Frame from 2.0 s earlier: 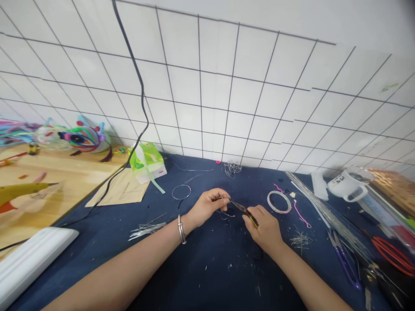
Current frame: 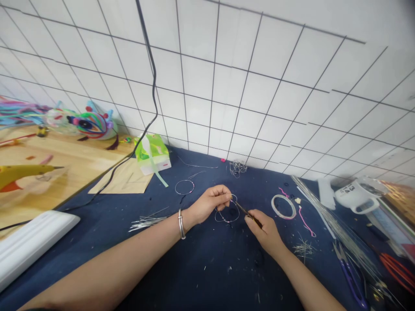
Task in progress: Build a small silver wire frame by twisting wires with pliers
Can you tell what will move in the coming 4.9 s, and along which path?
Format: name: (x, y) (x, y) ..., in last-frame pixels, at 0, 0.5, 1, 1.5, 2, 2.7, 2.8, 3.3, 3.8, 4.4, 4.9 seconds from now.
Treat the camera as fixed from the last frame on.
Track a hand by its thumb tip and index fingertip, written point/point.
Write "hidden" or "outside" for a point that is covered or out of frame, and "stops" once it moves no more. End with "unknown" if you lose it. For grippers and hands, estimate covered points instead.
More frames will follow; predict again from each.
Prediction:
yellow-handled pliers: (250, 215) (249, 217) (249, 217) (248, 218) (248, 217) (248, 217) (248, 217) (248, 217) (247, 215) (251, 205) (251, 210)
looped silver wire frame: (227, 209) (227, 210) (226, 209) (230, 206) (231, 204) (231, 203) (231, 203) (232, 203) (231, 203) (229, 203) (219, 201)
left hand: (231, 195)/(230, 199) (232, 198)/(232, 200) (232, 198)/(232, 199) (231, 199)/(232, 200) (231, 199)/(233, 200) (231, 198)/(234, 199) (231, 198)/(234, 199) (231, 198)/(234, 200) (232, 199)/(234, 200) (228, 196)/(230, 195) (218, 188)/(220, 190)
right hand: (248, 220)/(247, 222) (248, 223)/(247, 224) (248, 223)/(247, 224) (249, 224)/(248, 217) (250, 224)/(250, 217) (251, 222)/(251, 214) (251, 222)/(250, 214) (251, 223)/(250, 216) (251, 223)/(249, 216) (251, 219)/(250, 216) (242, 205)/(240, 202)

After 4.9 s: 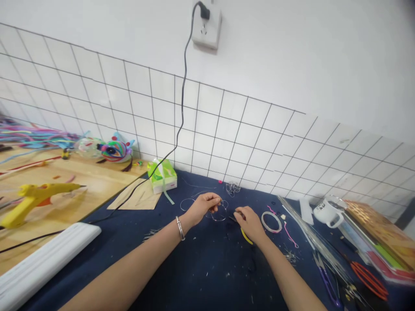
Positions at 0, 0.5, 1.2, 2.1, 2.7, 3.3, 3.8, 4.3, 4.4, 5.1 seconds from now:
looped silver wire frame: (220, 211) (220, 209) (219, 206) (220, 204) (222, 202) (221, 201) (192, 175) (192, 177) (192, 179) (210, 188)
left hand: (220, 201)/(221, 203) (220, 199)/(220, 202) (215, 195)/(216, 199) (215, 196)/(216, 200) (213, 193)/(216, 197) (215, 195)/(215, 196) (185, 167)/(184, 169) (185, 170)/(185, 171) (186, 170)/(186, 170) (203, 183)/(202, 181)
right hand: (236, 214)/(235, 213) (228, 203)/(225, 206) (229, 202)/(226, 205) (231, 201)/(228, 204) (233, 200)/(231, 203) (232, 200)/(228, 203) (200, 216)/(198, 218) (159, 222)/(161, 225) (162, 221)/(164, 224) (228, 205)/(225, 206)

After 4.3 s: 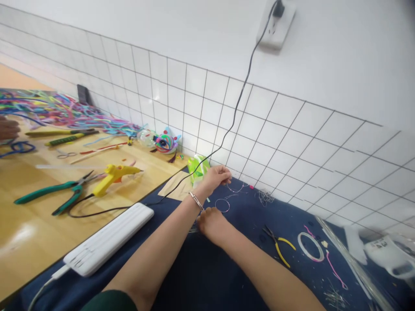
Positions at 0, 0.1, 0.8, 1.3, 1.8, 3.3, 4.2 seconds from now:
looped silver wire frame: (236, 183) (236, 185) (254, 199) (255, 198) (255, 196) (253, 196) (257, 202)
short straight silver wire: hidden hidden (263, 212) (264, 210) hidden (260, 215) (256, 206)
left hand: (231, 175)/(230, 176) (232, 175)/(230, 175) (247, 192)/(245, 190) (248, 190)/(246, 189) (247, 190)/(246, 189) (245, 190)/(244, 190) (254, 201)/(252, 199)
right hand: (202, 223)/(202, 225) (204, 222)/(205, 225) (271, 222)/(266, 221) (269, 212)/(263, 210) (268, 216)/(264, 216) (264, 226)/(260, 226) (256, 214)/(254, 216)

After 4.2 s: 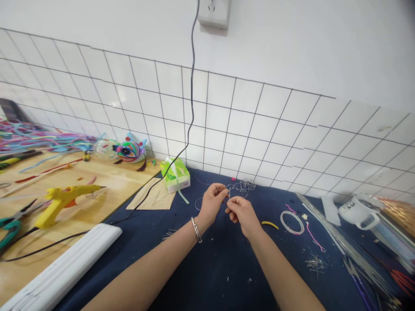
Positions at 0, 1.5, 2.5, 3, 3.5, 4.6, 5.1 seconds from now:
short straight silver wire: (230, 196) (233, 192) (237, 189) (237, 187) hidden hidden hidden
right hand: (229, 204)/(228, 206) (238, 193)/(237, 196) (245, 192)/(242, 194) (247, 185)/(245, 187) (246, 187)/(242, 188) (245, 188)/(242, 188) (242, 190)/(239, 190)

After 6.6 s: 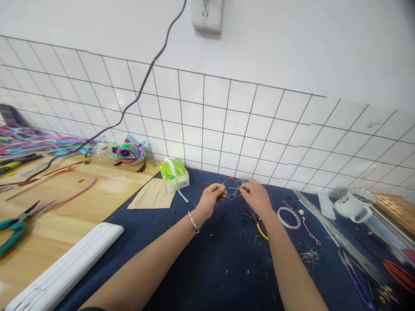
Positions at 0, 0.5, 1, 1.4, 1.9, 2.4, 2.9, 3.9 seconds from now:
looped silver wire frame: (232, 188) (233, 189) (234, 190) (232, 195) (204, 211) (206, 215) (208, 217) (214, 221)
short straight silver wire: hidden (240, 185) (242, 182) (237, 204) (204, 228) (202, 229) (203, 231) (206, 243)
left hand: (225, 188)/(226, 189) (225, 188)/(226, 189) (225, 189)/(226, 190) (223, 196)/(223, 197) (193, 214)/(195, 213) (195, 217)/(197, 217) (197, 220)/(200, 220) (205, 229)/(209, 230)
right hand: (243, 189)/(241, 190) (248, 187)/(246, 189) (252, 186)/(249, 189) (247, 204)/(244, 207) (215, 230)/(213, 232) (208, 235)/(207, 234) (209, 233)/(207, 234) (224, 219)/(226, 211)

